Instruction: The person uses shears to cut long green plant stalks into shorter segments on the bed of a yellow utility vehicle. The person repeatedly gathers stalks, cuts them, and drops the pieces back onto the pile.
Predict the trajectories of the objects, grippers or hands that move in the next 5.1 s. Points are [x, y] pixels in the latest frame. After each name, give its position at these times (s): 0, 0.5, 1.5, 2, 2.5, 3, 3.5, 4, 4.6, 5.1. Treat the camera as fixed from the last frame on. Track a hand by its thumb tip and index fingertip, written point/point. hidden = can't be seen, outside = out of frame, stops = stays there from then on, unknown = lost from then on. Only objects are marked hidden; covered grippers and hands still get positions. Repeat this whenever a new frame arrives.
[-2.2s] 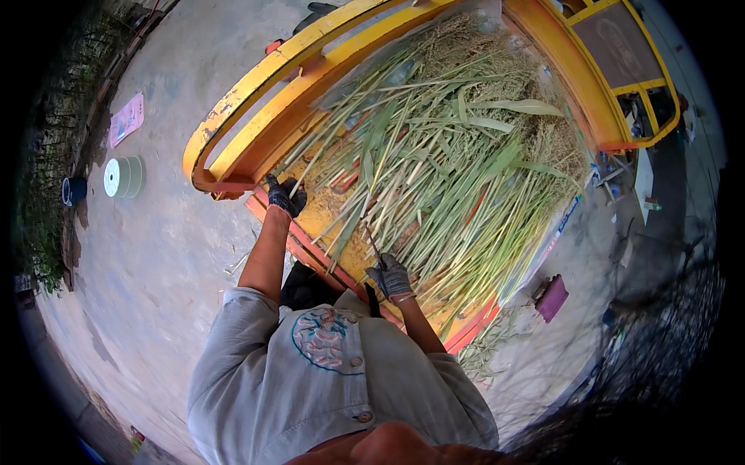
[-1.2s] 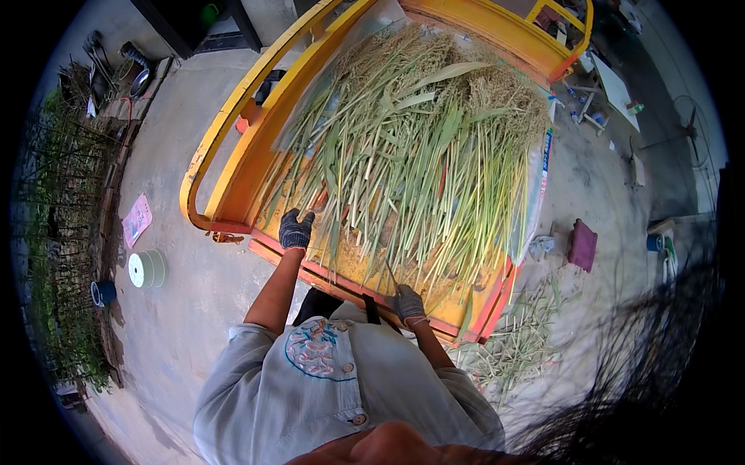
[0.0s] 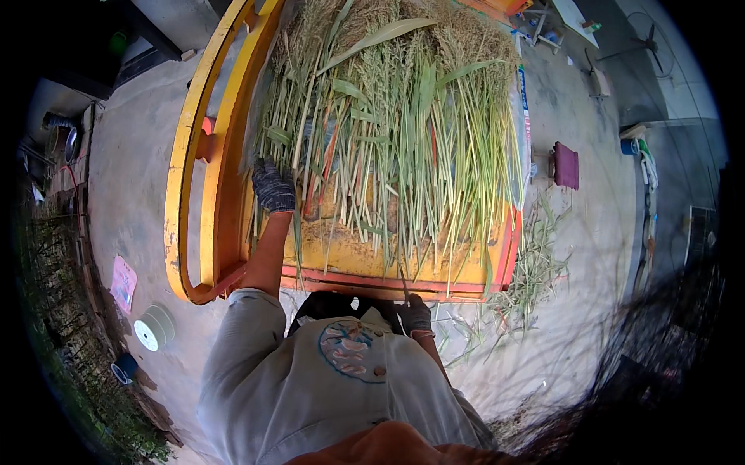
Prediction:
black-handled shears: [406, 291] [395, 310] [396, 294] [424, 311] [501, 347] [534, 342] [572, 267] [593, 195] [558, 100] [491, 18]
loose green leaf: [488, 270] [488, 270] [488, 270] [488, 270] [488, 270] [500, 253] hidden hidden hidden hidden
left hand: [293, 173]/[273, 160] [340, 174]/[324, 157] [308, 173]/[300, 170] [380, 256]/[380, 237] [468, 305]/[470, 288] [482, 265]/[476, 258] [466, 308]/[461, 311] [518, 252]/[508, 257] [511, 189]/[500, 196] [532, 190]/[526, 203]
right hand: [396, 305]/[407, 299] [383, 321]/[394, 325] [383, 308]/[399, 307] [412, 326]/[419, 319] [489, 353]/[493, 353] [531, 341]/[532, 341] [571, 285]/[571, 284] [589, 200]/[588, 200] [558, 110]/[555, 102] [498, 21]/[493, 18]

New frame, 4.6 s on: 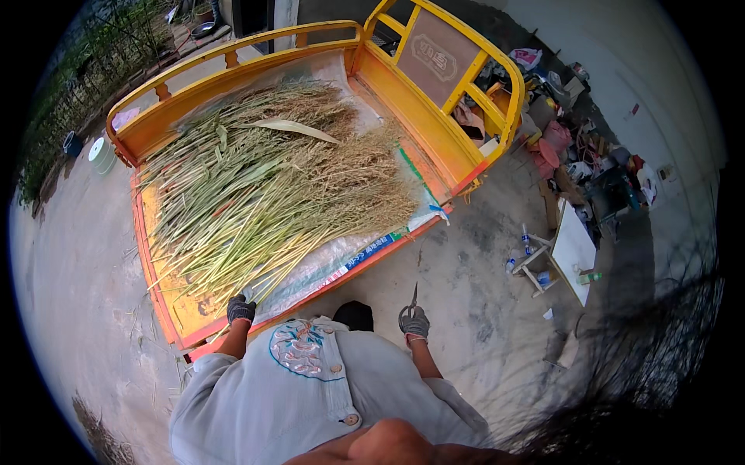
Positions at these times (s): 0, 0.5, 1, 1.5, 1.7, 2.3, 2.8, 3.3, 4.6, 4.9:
black-handled shears: [413, 305] [424, 189] stops
bunch of trimmed sorghum stalks: [297, 238] [297, 238] [297, 238] [313, 215] [313, 220] [320, 206] [308, 224] [309, 223] [304, 215] [315, 221]
left hand: [253, 305]/[242, 300] [272, 330]/[259, 334] [275, 223]/[260, 211] [303, 204]/[296, 215] [302, 223]/[298, 217] [311, 200]/[311, 192] [288, 221]/[276, 211] [293, 233]/[284, 226] [286, 213]/[271, 210] [300, 233]/[297, 232]
right hand: [405, 316]/[413, 308] [431, 198]/[431, 194] [427, 223]/[432, 215] [389, 249]/[390, 246] [375, 239]/[378, 236] [358, 231]/[355, 223] [326, 213]/[322, 200] [294, 193]/[295, 188] [304, 201]/[298, 197] [315, 215]/[308, 213]

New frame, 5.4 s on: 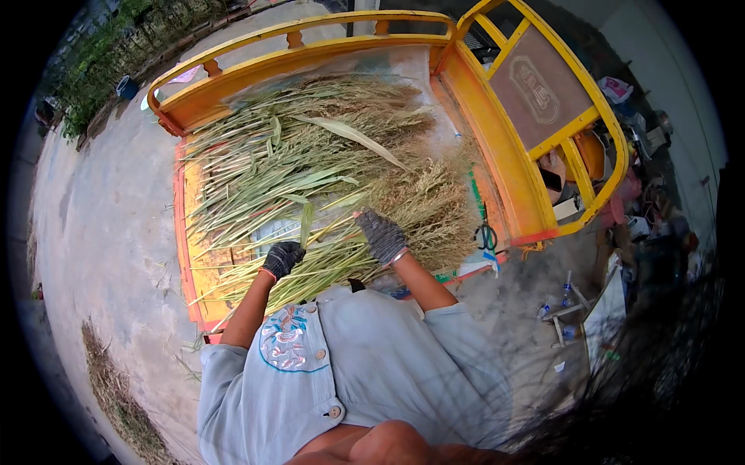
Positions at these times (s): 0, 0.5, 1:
left hand: [306, 250]/[304, 254] [319, 276]/[315, 278] [267, 332]/[266, 330]
right hand: [367, 232]/[356, 214] [343, 253]/[337, 246] [352, 252]/[347, 248]

